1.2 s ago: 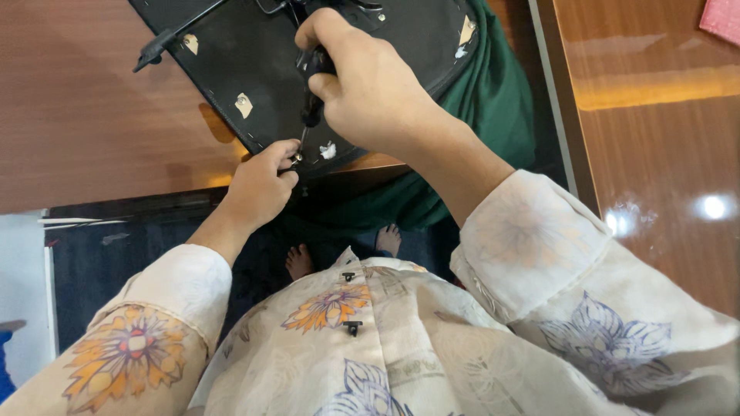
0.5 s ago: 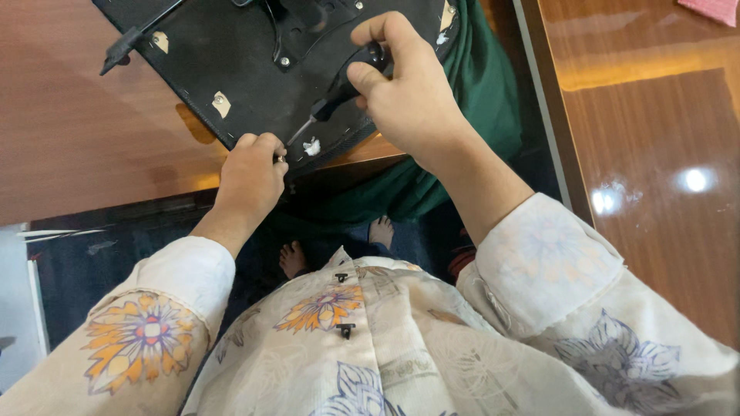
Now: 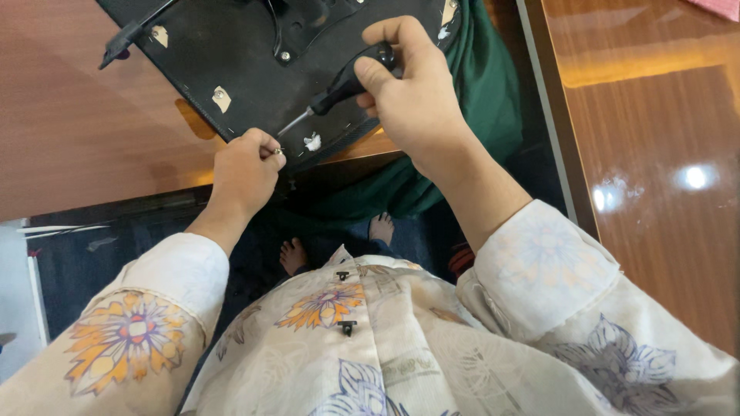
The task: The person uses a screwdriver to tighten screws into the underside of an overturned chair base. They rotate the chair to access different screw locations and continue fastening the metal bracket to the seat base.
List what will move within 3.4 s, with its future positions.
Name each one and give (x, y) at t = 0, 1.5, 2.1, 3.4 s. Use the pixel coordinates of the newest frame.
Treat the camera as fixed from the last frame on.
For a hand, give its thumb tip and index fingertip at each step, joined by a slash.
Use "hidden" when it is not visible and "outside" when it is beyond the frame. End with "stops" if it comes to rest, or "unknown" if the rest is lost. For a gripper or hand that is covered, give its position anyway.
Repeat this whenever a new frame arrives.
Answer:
black-handled screwdriver: (333, 96) (400, 116) (418, 126) (455, 64)
black chair seat with metal bracket: (275, 49) (299, 38) (326, 55) (296, 46)
small metal screw: (279, 150) (371, 96) stops
left hand: (281, 156)/(276, 150) (196, 68)/(175, 29) (197, 86)/(212, 73) (281, 148)/(281, 143)
right hand: (360, 63)/(363, 39) (370, 154)/(380, 141) (379, 153)/(388, 135) (417, 99)/(430, 81)

